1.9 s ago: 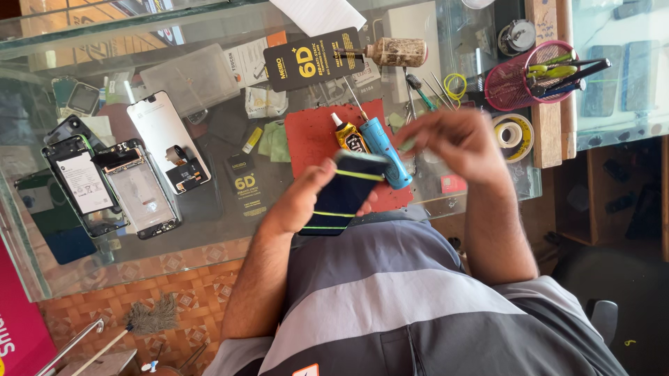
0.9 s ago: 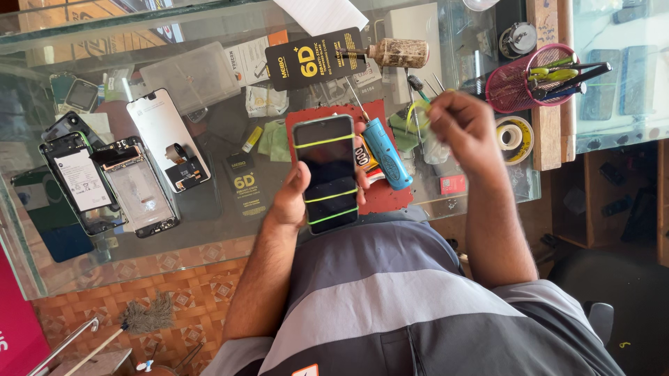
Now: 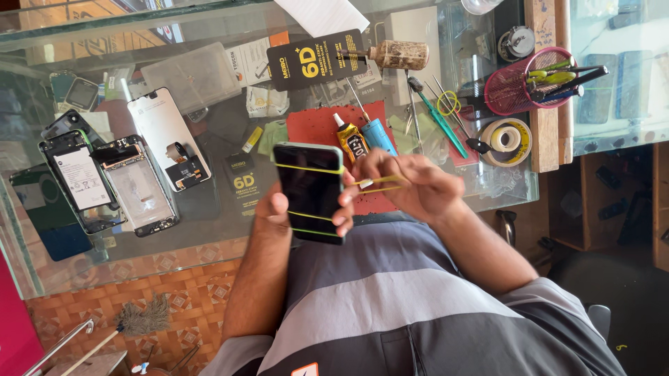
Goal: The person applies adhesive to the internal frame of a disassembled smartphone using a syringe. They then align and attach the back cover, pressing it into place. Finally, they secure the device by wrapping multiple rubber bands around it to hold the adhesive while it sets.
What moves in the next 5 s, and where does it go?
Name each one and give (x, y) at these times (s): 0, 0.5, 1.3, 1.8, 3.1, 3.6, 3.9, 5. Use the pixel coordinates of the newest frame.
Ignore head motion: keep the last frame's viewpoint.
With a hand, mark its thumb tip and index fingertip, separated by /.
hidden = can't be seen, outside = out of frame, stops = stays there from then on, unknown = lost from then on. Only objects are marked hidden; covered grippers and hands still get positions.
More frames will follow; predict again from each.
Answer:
black smartphone with pale green frame: (311, 193) (311, 193) (359, 186) (301, 159) (359, 201) (341, 177) (340, 177) (351, 193)
yellow-green rubber band: (378, 184) (423, 178) (421, 162) (419, 151) (366, 204) (340, 171) (338, 170) (350, 194)
left hand: (274, 197)/(347, 178) (266, 185)/(343, 169) (382, 193)/(358, 189) (255, 150)/(331, 152) (342, 181)/(369, 214) (304, 153)/(363, 173) (305, 153)/(364, 172) (315, 148)/(380, 172)
right hand: (417, 176)/(416, 195) (439, 193)/(419, 179) (370, 197)/(365, 167) (593, 139)/(548, 162) (382, 203)/(369, 172) (373, 188)/(382, 175) (367, 184)/(375, 173) (401, 165)/(397, 141)

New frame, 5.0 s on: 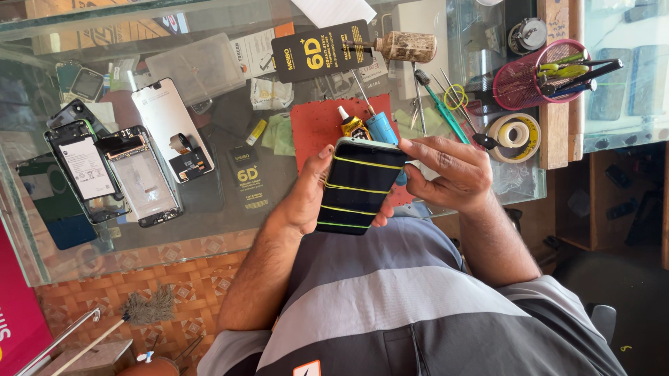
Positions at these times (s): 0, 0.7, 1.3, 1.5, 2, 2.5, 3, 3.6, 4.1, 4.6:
black smartphone with pale green frame: (359, 188) (351, 155) (367, 134) (364, 138) (364, 131) (341, 172) (338, 171) (328, 163) (312, 174) (317, 176)
yellow-green rubber band: (358, 189) (352, 160) (369, 138) (369, 141) (368, 135) (333, 172) (332, 169) (324, 163) hidden hidden
yellow-green rubber band: (455, 97) (455, 97) (455, 97) (455, 97) (455, 97) (455, 97) (455, 97) (455, 97) (453, 95) (415, 148)
left hand: (323, 141)/(388, 168) (286, 170)/(322, 126) (341, 166)/(350, 154) (344, 161)/(345, 178) (334, 167)/(352, 137) (236, 159)/(288, 129) (234, 157)/(287, 124) (288, 140)/(289, 122) (325, 162)/(321, 148) (333, 166)/(325, 144)
right hand: (409, 161)/(407, 136) (360, 181)/(406, 135) (364, 178)/(419, 122) (355, 189)/(411, 113) (364, 182)/(419, 116) (353, 204)/(382, 141) (357, 200)/(378, 137) (348, 201)/(366, 140) (461, 88)/(466, 80) (403, 121)/(404, 122)

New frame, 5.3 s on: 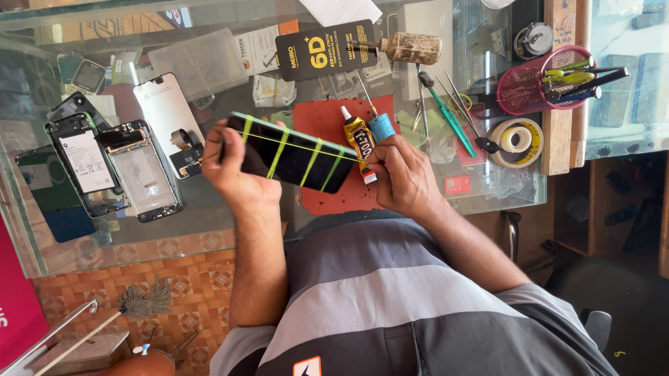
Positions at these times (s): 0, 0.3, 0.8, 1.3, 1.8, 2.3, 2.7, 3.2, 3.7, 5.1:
black smartphone with pale green frame: (293, 155) (299, 149) (327, 159) (323, 164) (325, 170) (326, 173) (333, 184) (300, 149) (311, 150) (331, 173)
yellow-green rubber band: (278, 154) (284, 147) (318, 159) (312, 163) (321, 169) (323, 172) (312, 161) (301, 149) (312, 150) hidden
yellow-green rubber band: (298, 145) (303, 143) (328, 148) (328, 154) (329, 162) (331, 166) (313, 155) (294, 143) (303, 146) hidden
yellow-green rubber band: (461, 102) (461, 102) (461, 102) (461, 102) (461, 102) (461, 102) (461, 102) (466, 98) (478, 82) (340, 144)
left hand: (229, 130)/(232, 126) (237, 128)/(231, 126) (250, 150)/(266, 116) (253, 139)/(266, 126) (259, 158)/(273, 146) (267, 166)/(280, 155) (337, 212)/(338, 165) (319, 171)/(318, 147) (327, 164)/(324, 146) (339, 163)/(329, 138)
right hand: (377, 164)/(376, 159) (369, 155)/(374, 152) (382, 157)/(377, 137) (367, 199)/(381, 134) (348, 197)/(363, 139) (344, 190)/(363, 141) (371, 186)/(355, 165) (469, 97)/(476, 95) (480, 89)/(483, 79) (357, 149)/(354, 133)

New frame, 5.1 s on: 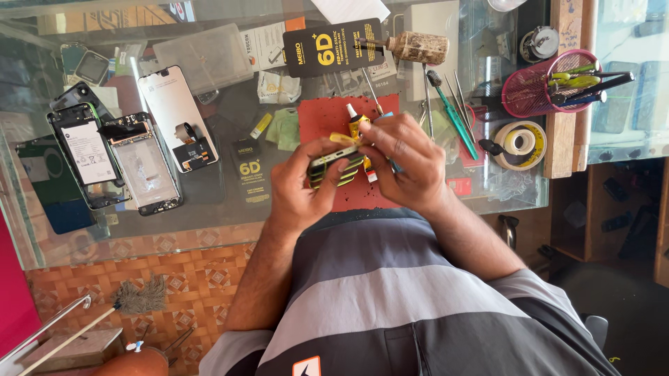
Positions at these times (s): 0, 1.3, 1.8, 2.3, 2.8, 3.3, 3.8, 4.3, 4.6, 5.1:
black smartphone with pale green frame: (336, 167) (288, 140) (308, 156) (316, 156) (323, 156) (325, 162) (283, 148) (307, 150) (317, 153) (315, 167)
yellow-green rubber band: hidden (270, 137) hidden hidden hidden hidden (262, 142) (287, 144) (300, 149) (299, 163)
yellow-green rubber band: hidden (290, 151) hidden hidden hidden hidden (280, 157) (303, 156) (315, 160) (313, 171)
yellow-green rubber band: (345, 139) (285, 163) hidden hidden hidden hidden (277, 170) (299, 168) (311, 174) (305, 186)
pink-red rubber band: hidden hidden hidden hidden (486, 84) (341, 150) (296, 143) (310, 142) (320, 142) (319, 154)
left hand: (344, 157)/(335, 132) (225, 124)/(228, 115) (291, 137)/(290, 130) (317, 139)/(309, 129) (327, 143)/(322, 129) (339, 154)/(331, 132) (223, 121)/(220, 113) (249, 121)/(243, 114) (257, 129)/(260, 108) (222, 148)/(263, 126)
right hand: (362, 143)/(361, 128) (356, 173)/(357, 151) (473, 112)/(475, 106) (471, 111)/(476, 113) (484, 89)/(491, 93) (354, 161)/(360, 152) (367, 170)/(374, 166) (366, 168)/(361, 141) (381, 164)/(369, 144) (369, 200)/(362, 154)

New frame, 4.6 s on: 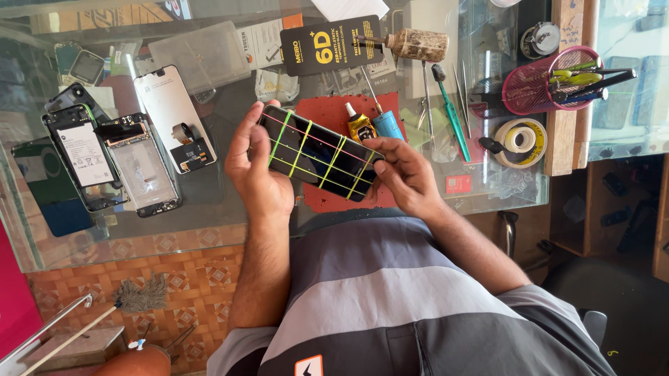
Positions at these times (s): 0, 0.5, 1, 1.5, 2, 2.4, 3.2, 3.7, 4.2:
black smartphone with pale green frame: (318, 153) (315, 167) (334, 170) (333, 160) (332, 158) (331, 158) (342, 157) (345, 163) (344, 166)
yellow-green rubber band: (300, 148) (300, 163) (320, 165) (319, 156) (320, 157) (319, 158) (340, 157) (350, 165) (350, 169)
yellow-green rubber band: (316, 160) (313, 171) (332, 174) (332, 159) (330, 159) (328, 160) (337, 157) (343, 165) (342, 168)
yellow-green rubber band: (311, 173) (306, 186) (325, 188) (328, 174) (327, 175) (325, 177) (337, 174) (341, 183) (339, 184)
pink-red rubber band: (320, 141) (319, 154) (339, 154) (337, 140) (333, 141) (331, 142) (336, 138) (345, 146) (345, 148)
left hand: (257, 129)/(260, 108) (221, 148)/(262, 126) (249, 145)/(283, 123) (254, 140)/(280, 120) (260, 148)/(282, 126) (260, 154)/(279, 130) (292, 166)/(303, 140) (303, 167)/(316, 141) (299, 164)/(315, 145)
right hand: (382, 164)/(369, 143) (370, 200)/(363, 154) (397, 165)/(384, 150) (379, 158)/(366, 135) (351, 201)/(356, 127) (348, 203)/(357, 122) (332, 201)/(358, 106) (339, 199)/(355, 124) (341, 200)/(359, 128)

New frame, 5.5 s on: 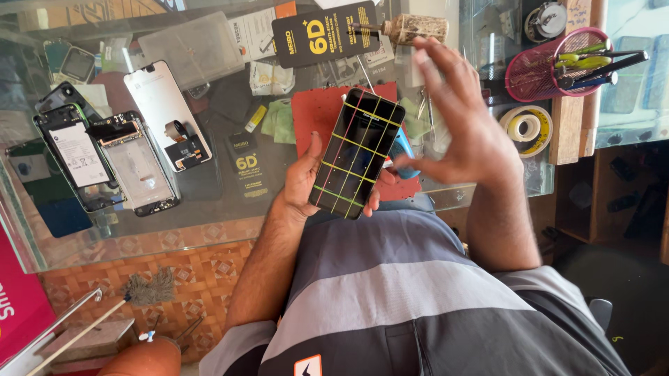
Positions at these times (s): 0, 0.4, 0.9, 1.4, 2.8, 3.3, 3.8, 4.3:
black smartphone with pale green frame: (356, 154) (366, 168) (340, 131) (340, 132) (346, 122) (346, 120) stops
yellow-green rubber band: (360, 145) (367, 159) (343, 126) (342, 129) (346, 116) (347, 118) (347, 116) (349, 112)
yellow-green rubber band: (358, 154) (366, 168) (344, 130) (342, 131) (347, 119) (347, 113) stops
yellow-green rubber band: (371, 159) (381, 174) (358, 125) (357, 125) (363, 115) stops
pink-red rubber band: (340, 148) (346, 161) (327, 138) (326, 138) (329, 116) stops
left hand: (311, 130)/(384, 156) (335, 138)/(398, 165) (300, 132)/(320, 109) (299, 135)/(305, 99) (330, 148)/(325, 107) (334, 141)/(330, 114) (336, 141)/(329, 108) (339, 149)/(327, 100)
right hand: (398, 163)/(404, 64) (410, 139)/(397, 96) (377, 187)/(374, 109) (362, 179)/(368, 109) (371, 136)/(352, 118) (355, 132)/(350, 122) (367, 131)/(353, 120) (371, 137)/(358, 114)

